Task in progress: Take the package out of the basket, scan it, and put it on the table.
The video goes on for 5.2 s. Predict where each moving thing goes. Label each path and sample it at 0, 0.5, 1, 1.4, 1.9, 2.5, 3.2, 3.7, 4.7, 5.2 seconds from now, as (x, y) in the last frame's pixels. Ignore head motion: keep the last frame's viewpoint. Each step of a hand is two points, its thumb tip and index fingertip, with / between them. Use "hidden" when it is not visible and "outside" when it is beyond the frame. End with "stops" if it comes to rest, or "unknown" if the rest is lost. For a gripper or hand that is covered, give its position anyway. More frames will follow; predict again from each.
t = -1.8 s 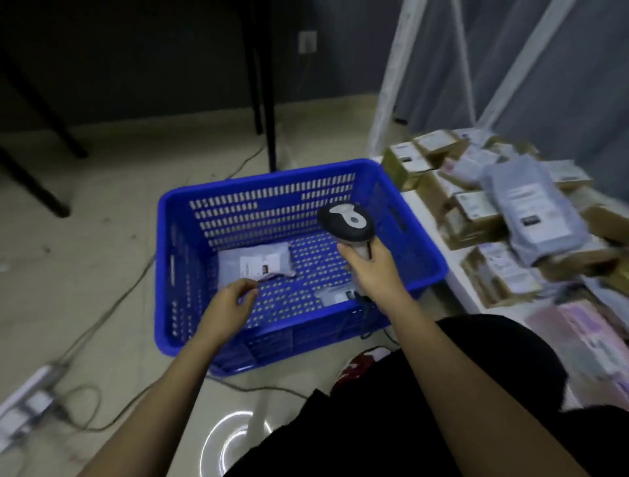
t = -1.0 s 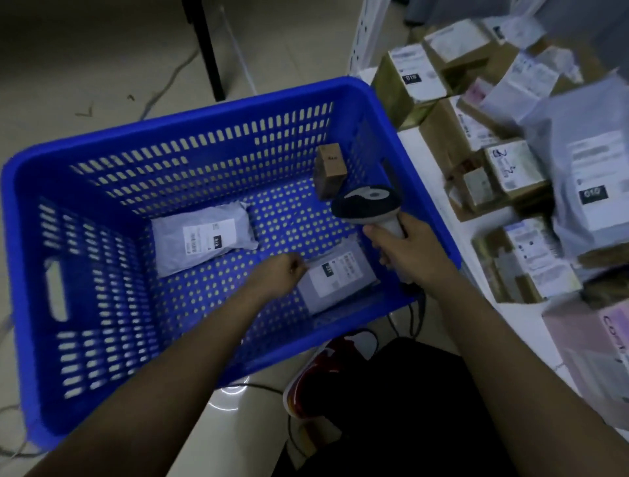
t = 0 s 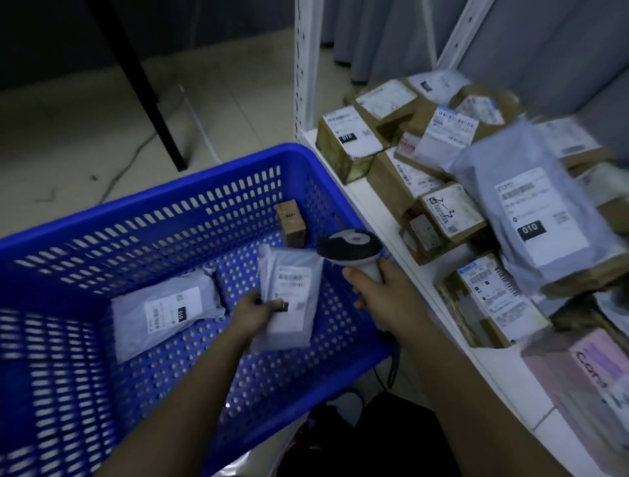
handheld barcode scanner: (356, 256) (340, 259) (375, 294) (415, 303) (604, 263) outside outside outside outside outside
grey mailer labelled 231: (288, 297) (219, 260) (207, 251) (206, 259) (327, 257) outside outside outside outside outside
left hand: (286, 303)/(276, 301) (210, 272)/(212, 258) (199, 263)/(198, 244) (200, 265)/(198, 244) (308, 254)/(306, 247) outside outside outside outside outside
right hand: (345, 265)/(348, 261) (306, 284)/(329, 290) (308, 333)/(344, 346) (342, 333)/(376, 357) (532, 266)/(536, 283) outside outside outside outside outside

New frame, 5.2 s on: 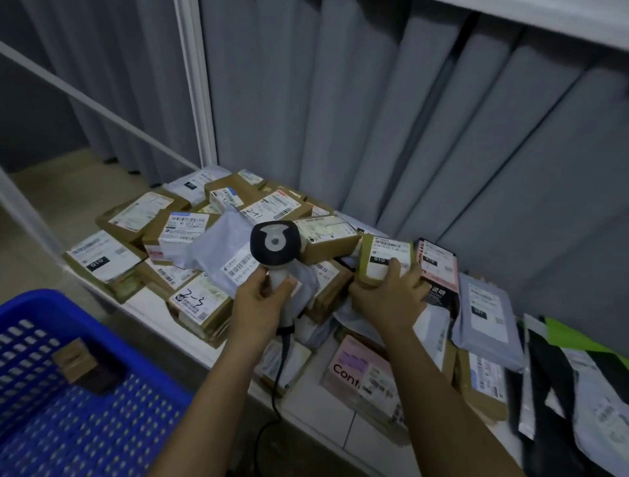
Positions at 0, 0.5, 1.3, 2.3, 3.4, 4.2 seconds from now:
handheld barcode scanner: (277, 259) (353, 277) (270, 265) (267, 272) (263, 270) (306, 293)
yellow-taped box: (385, 262) (531, 300) (493, 300) stops
large grey mailer labelled 010: (234, 257) (234, 257) (230, 258) (390, 244) hidden (387, 257)
brown box with long white label: (325, 237) (325, 237) (325, 237) (325, 237) (360, 250) (409, 307)
left hand: (290, 275)/(289, 265) (360, 301)/(363, 286) (283, 285)/(283, 272) (283, 292)/(282, 282) (275, 290)/(276, 278) (323, 314)/(319, 305)
right hand: (352, 278)/(392, 259) (511, 312)/(550, 307) (288, 313)/(307, 252) (366, 254)/(400, 247) (354, 280)/(367, 218) (395, 321)/(398, 295)

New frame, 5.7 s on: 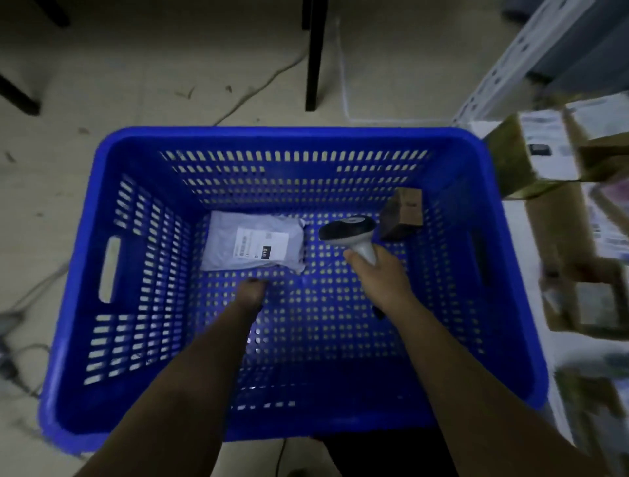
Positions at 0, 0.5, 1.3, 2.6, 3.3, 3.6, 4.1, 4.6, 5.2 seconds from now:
handheld barcode scanner: (354, 238) (352, 239) (505, 180) outside outside outside outside outside outside
small grey mailer labelled 010: (255, 243) (247, 246) (329, 219) outside outside outside outside outside outside
left hand: (267, 282)/(273, 287) (260, 265)/(263, 267) (305, 238)/(294, 256) outside outside outside outside outside (413, 228)/(403, 214)
right hand: (347, 249)/(350, 261) (346, 249)/(353, 262) (473, 223)/(488, 211) outside outside outside outside outside (611, 333)/(611, 357)

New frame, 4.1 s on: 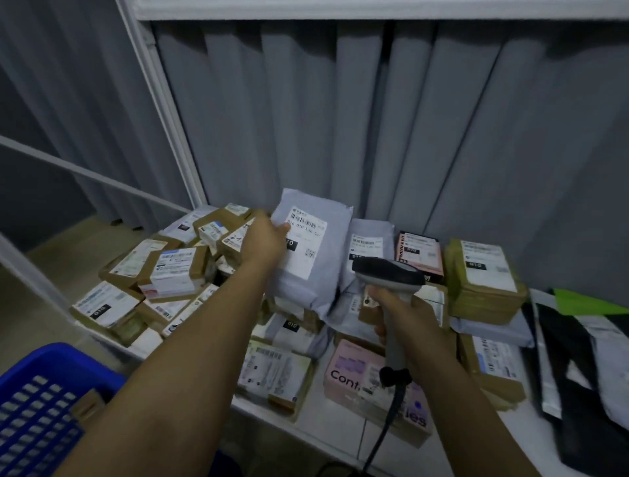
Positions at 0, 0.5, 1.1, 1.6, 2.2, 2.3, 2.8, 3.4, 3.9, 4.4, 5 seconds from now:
handheld barcode scanner: (391, 287) (350, 288) (86, 402) (117, 355) (137, 352) (144, 354) (278, 325) (321, 291) (279, 303) (271, 330) (277, 341)
cardboard box marked 4-2: (87, 408) (87, 408) (87, 408) (89, 412) (39, 442) (21, 428) (152, 310) (238, 325) (218, 355) (172, 338) (162, 348)
left hand: (285, 221)/(270, 218) (306, 282)/(305, 265) (2, 475)/outside (117, 406)/(85, 426) (61, 442)/(43, 452) (44, 433)/(11, 438) (106, 329)/(126, 319) (203, 345)/(209, 336) (205, 354)/(211, 340) (179, 340)/(174, 321) (174, 343)/(166, 326)
right hand: (368, 287)/(370, 299) (328, 289)/(332, 295) (71, 426)/(89, 434) (105, 371)/(113, 378) (126, 370)/(134, 376) (135, 373)/(140, 382) (250, 334)/(259, 333) (267, 314)/(285, 291) (250, 334)/(266, 302) (243, 366)/(256, 343) (248, 374)/(263, 383)

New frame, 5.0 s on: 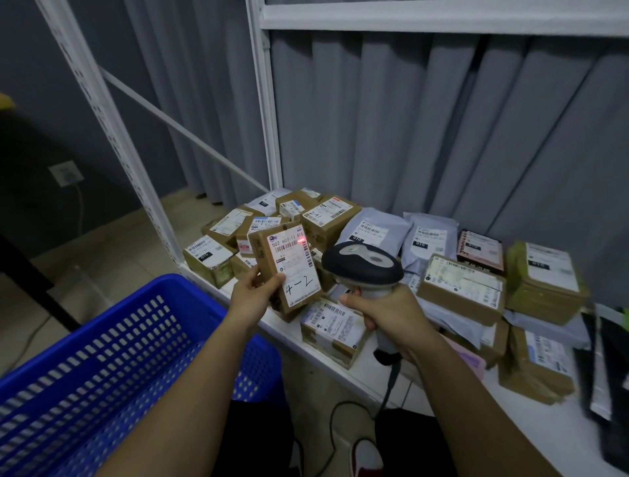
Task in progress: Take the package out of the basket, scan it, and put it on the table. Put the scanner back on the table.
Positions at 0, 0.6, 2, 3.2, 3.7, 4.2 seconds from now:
handheld barcode scanner: (367, 276) (437, 264) (59, 214) outside outside outside
cardboard box marked 4-2: (288, 266) (356, 242) (382, 300) hidden hidden hidden
left hand: (281, 274)/(275, 261) (332, 238)/(330, 238) outside outside outside outside
right hand: (341, 297)/(354, 303) (410, 264)/(413, 269) (17, 250)/(63, 215) outside outside outside

